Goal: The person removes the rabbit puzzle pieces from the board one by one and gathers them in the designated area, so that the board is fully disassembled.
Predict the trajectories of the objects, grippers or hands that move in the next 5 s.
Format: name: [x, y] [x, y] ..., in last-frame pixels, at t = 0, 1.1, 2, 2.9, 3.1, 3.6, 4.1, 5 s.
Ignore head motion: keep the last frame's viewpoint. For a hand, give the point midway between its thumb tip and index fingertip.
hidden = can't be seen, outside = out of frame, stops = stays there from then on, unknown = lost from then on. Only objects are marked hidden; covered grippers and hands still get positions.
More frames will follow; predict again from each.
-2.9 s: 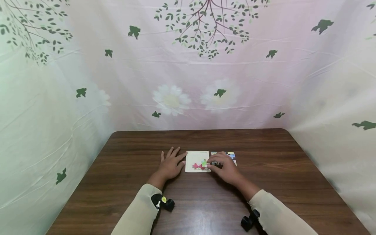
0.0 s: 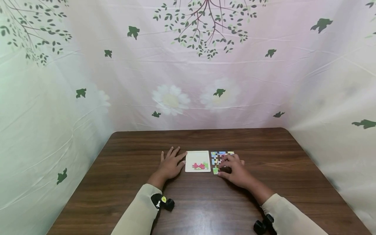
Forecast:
right hand: [221, 174] [221, 173] [211, 171] [203, 168] stops

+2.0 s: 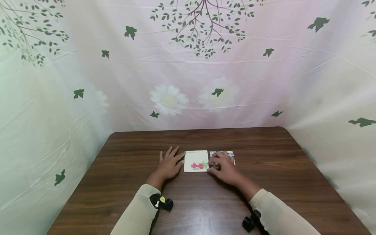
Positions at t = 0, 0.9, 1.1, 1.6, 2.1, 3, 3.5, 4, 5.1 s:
pink puzzle piece: [195, 166] [195, 166] [195, 166] [195, 166] [195, 166] [196, 166] [197, 163] [197, 163] [212, 165]
right hand: [210, 170] [201, 168] [201, 169] [200, 169] [200, 169] [201, 167] [203, 166] [203, 165] [218, 166]

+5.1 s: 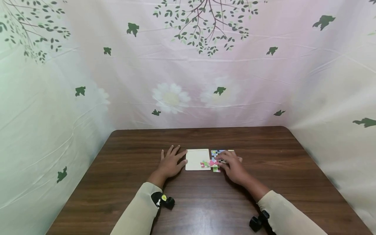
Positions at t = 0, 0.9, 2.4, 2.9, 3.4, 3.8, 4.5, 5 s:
pink puzzle piece: [214, 163] [225, 165] [224, 168] stops
right hand: [219, 164] [232, 166] [233, 168] [233, 169] [233, 168] [233, 168] [224, 165] [213, 165]

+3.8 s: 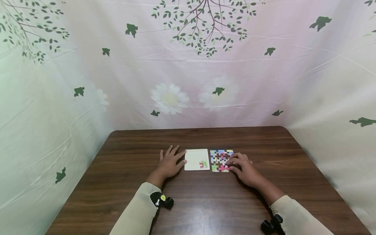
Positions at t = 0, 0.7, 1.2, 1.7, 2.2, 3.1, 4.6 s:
green and pink corner puzzle piece: [203, 164] [203, 164] [203, 164] [203, 164] [203, 164] [205, 164] [225, 167]
right hand: [232, 168] [223, 165] [212, 165] [207, 167] [207, 167] [210, 166] [231, 168]

